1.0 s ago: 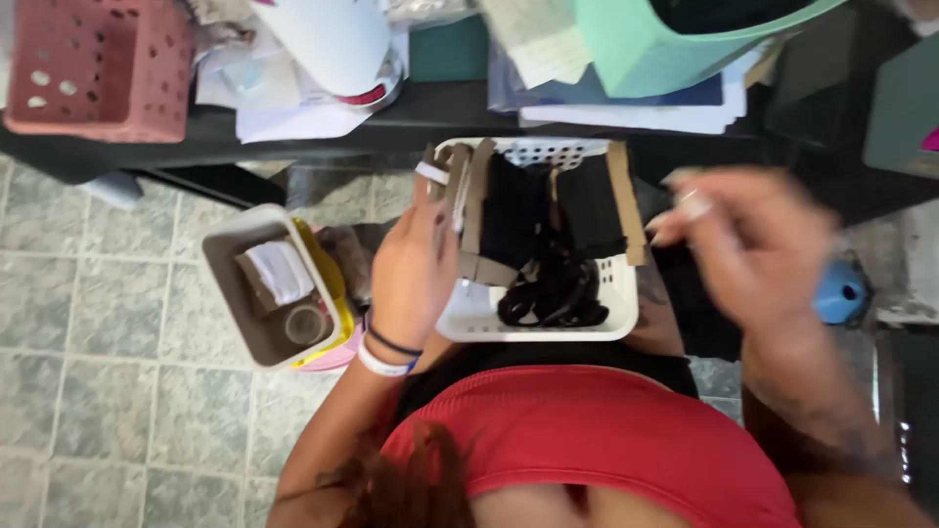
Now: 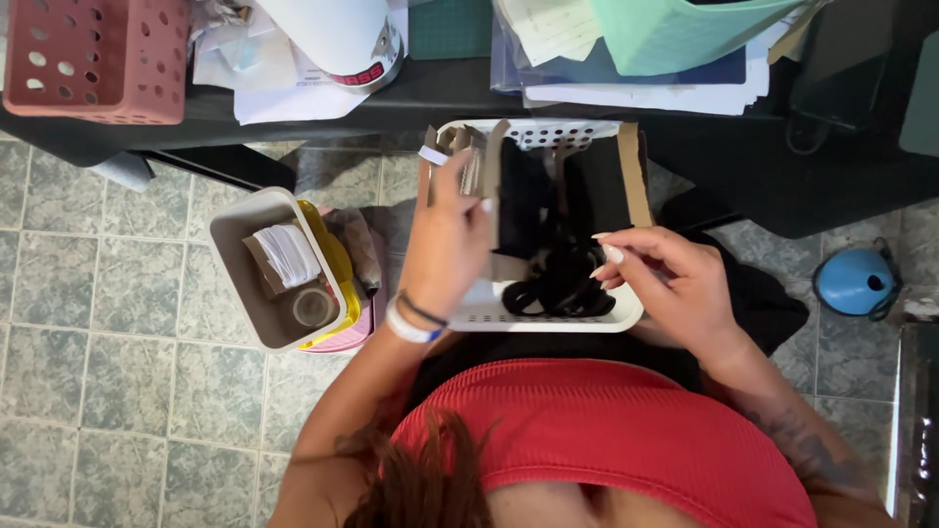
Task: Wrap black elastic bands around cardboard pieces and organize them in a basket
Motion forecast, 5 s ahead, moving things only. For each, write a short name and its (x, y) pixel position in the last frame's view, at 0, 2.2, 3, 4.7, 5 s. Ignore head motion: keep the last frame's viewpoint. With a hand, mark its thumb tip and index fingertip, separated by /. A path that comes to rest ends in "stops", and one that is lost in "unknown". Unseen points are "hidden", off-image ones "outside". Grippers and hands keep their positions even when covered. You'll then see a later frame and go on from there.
cardboard spool thickly wound with plain black elastic: (606, 183) (606, 183) (583, 183) hidden hidden
long black elastic strip: (524, 202) (504, 225) stops
left hand: (487, 213)/(475, 152) (459, 212)/(462, 201) (456, 214)/(460, 195) (490, 231)/(496, 224) (512, 231)/(519, 225)

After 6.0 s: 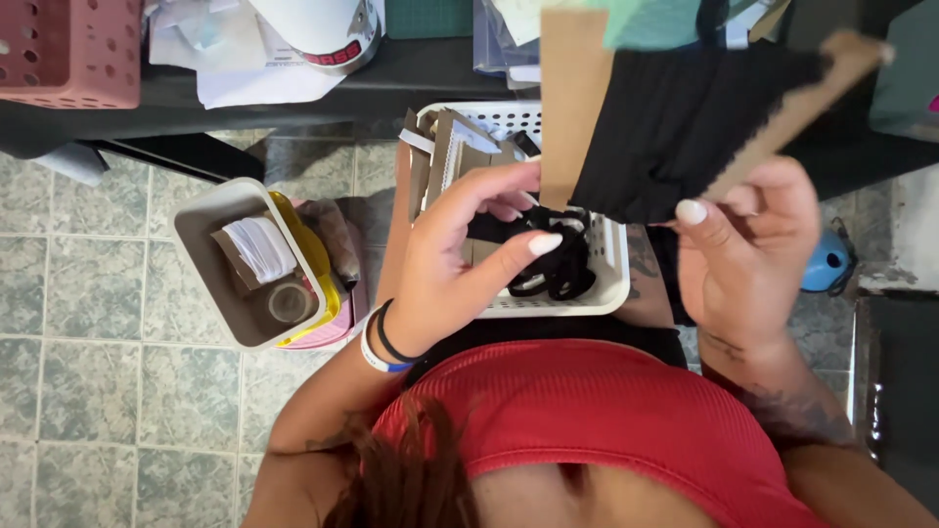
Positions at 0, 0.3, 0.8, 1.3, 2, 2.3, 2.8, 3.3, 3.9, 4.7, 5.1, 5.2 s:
cardboard spool wound with scalloped black elastic: (682, 129) (623, 122) hidden hidden hidden hidden hidden hidden hidden hidden outside outside
creased flat cardboard piece: (491, 173) (491, 173) (491, 173) (491, 173) (505, 188) (497, 186) (567, 191) (509, 137) (576, 272) (532, 179) (518, 200) (523, 193)
long black elastic strip: (493, 229) (493, 229) (493, 229) (493, 229) (500, 213) (487, 214) (541, 191) (500, 143) (543, 259) (513, 225) (520, 249) (526, 245)
left hand: (544, 237)/(533, 170) (530, 210)/(526, 209) (489, 227)/(503, 222) (466, 201)/(473, 192) (468, 242)/(456, 245) (414, 205)/(410, 207) (467, 211)/(455, 190) (442, 188)/(435, 187) (486, 238)/(480, 175) (415, 205)/(455, 206) (491, 234)/(491, 212) (494, 231)/(496, 205)
right hand: (682, 205)/(733, 187) (652, 202)/(676, 170) unknown

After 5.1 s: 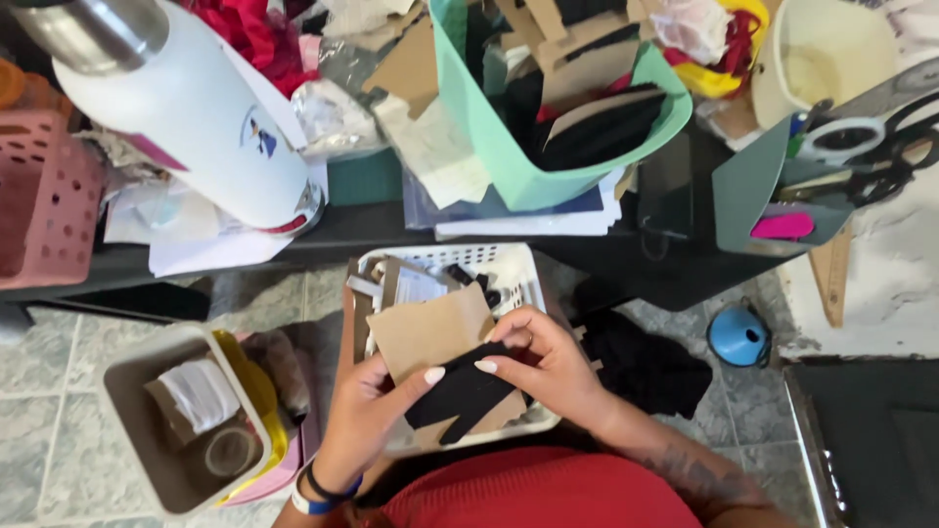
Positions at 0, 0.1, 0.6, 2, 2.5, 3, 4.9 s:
cardboard spool wound with scalloped black elastic: (587, 12) (587, 12) (587, 12) hidden hidden hidden (602, 125)
creased flat cardboard piece: (446, 364) (451, 360) (418, 347) (403, 343) (401, 350) (381, 349) (258, 381)
long black elastic strip: (461, 389) (466, 385) (435, 368) (424, 364) (419, 372) (397, 370) (280, 393)
left hand: (434, 375)/(433, 352) (437, 371)/(437, 344) (408, 352)/(408, 341) (390, 352)/(391, 344) (397, 350)/(387, 345) (365, 346)/(332, 300) (197, 417)/(219, 372)
right hand: (485, 360)/(496, 343) (494, 347)/(492, 326) (584, 241)/(584, 218) unknown

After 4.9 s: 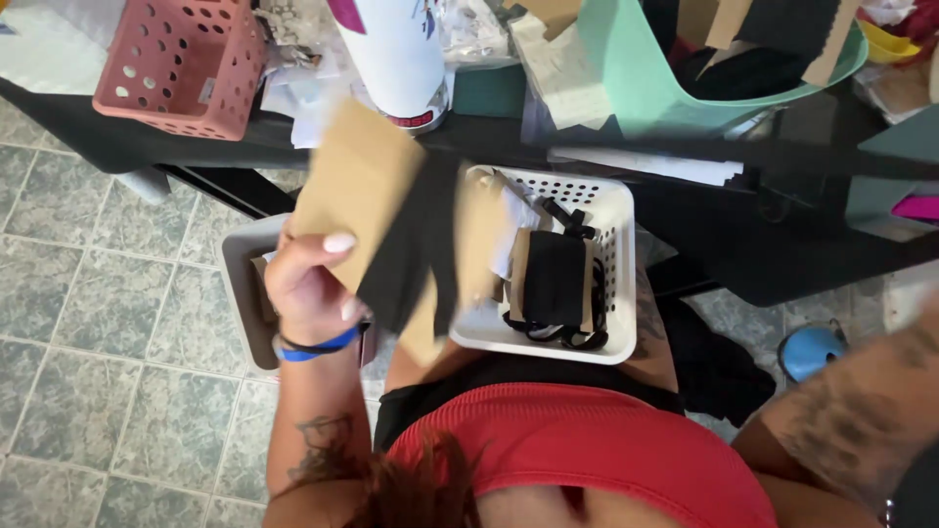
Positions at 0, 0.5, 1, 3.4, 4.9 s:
creased flat cardboard piece: (399, 227) (399, 257) (477, 168) (540, 66) (543, 48)
long black elastic strip: (415, 242) (416, 310) (539, 176) (883, 334) (646, 302)
left hand: (348, 244)/(370, 212) (346, 255)/(350, 199) (437, 238)/(443, 221) (513, 98)/(532, 101) (447, 450)/(401, 435)

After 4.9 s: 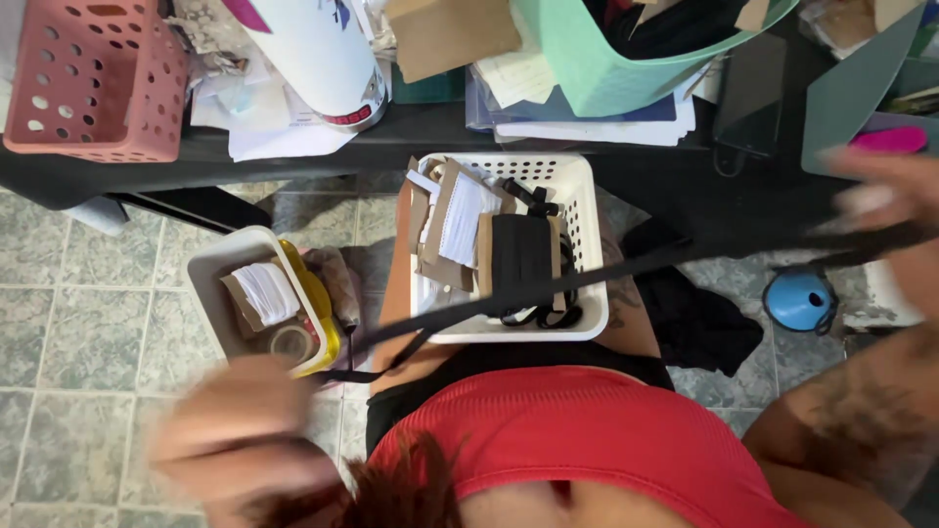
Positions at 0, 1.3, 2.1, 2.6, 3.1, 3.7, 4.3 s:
long black elastic strip: (587, 279) (559, 281) (566, 271) (487, 276) (536, 279) (520, 267) (576, 290)
left hand: (387, 462)/(344, 453) (533, 306)/(547, 318) (541, 323)/(548, 251) (479, 266)/(501, 261) (502, 309)/(532, 275) (444, 284)/(472, 262) (511, 244)/(500, 218)
right hand: (831, 257)/(798, 188) (606, 261)/(559, 240) (593, 235)/(540, 206) (578, 249)/(557, 220) (546, 250)/(539, 226) (594, 258)/(595, 250) (651, 318)/(652, 304)

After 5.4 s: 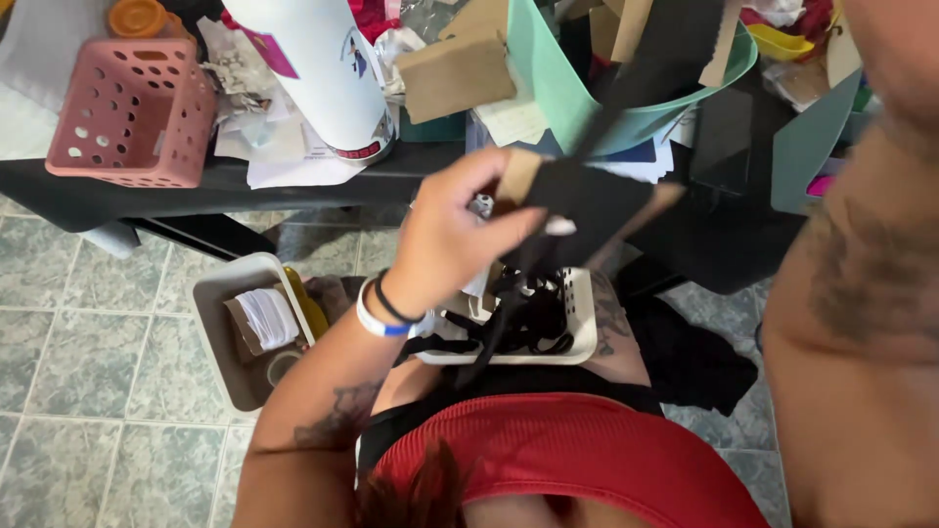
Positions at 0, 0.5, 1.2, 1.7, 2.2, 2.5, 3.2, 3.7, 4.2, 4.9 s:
cardboard spool thickly wound with plain black elastic: (584, 208) (590, 254) (582, 248) (546, 112) (600, 120) (610, 144) (590, 160) (511, 125) (478, 83) (597, 173)
long black elastic strip: (572, 161) (561, 178) (503, 251) (493, 202) (533, 209) (549, 209) (548, 226) (412, 197) (491, 179) (545, 219)
left hand: (557, 224)/(546, 176) (545, 243)/(534, 200) (501, 256)/(478, 179) (487, 147)/(442, 80) (545, 163)/(501, 121) (544, 183)/(530, 161) (534, 201)/(515, 178) (439, 124)/(368, 109) (461, 98)/(413, 67) (538, 214)/(515, 178)

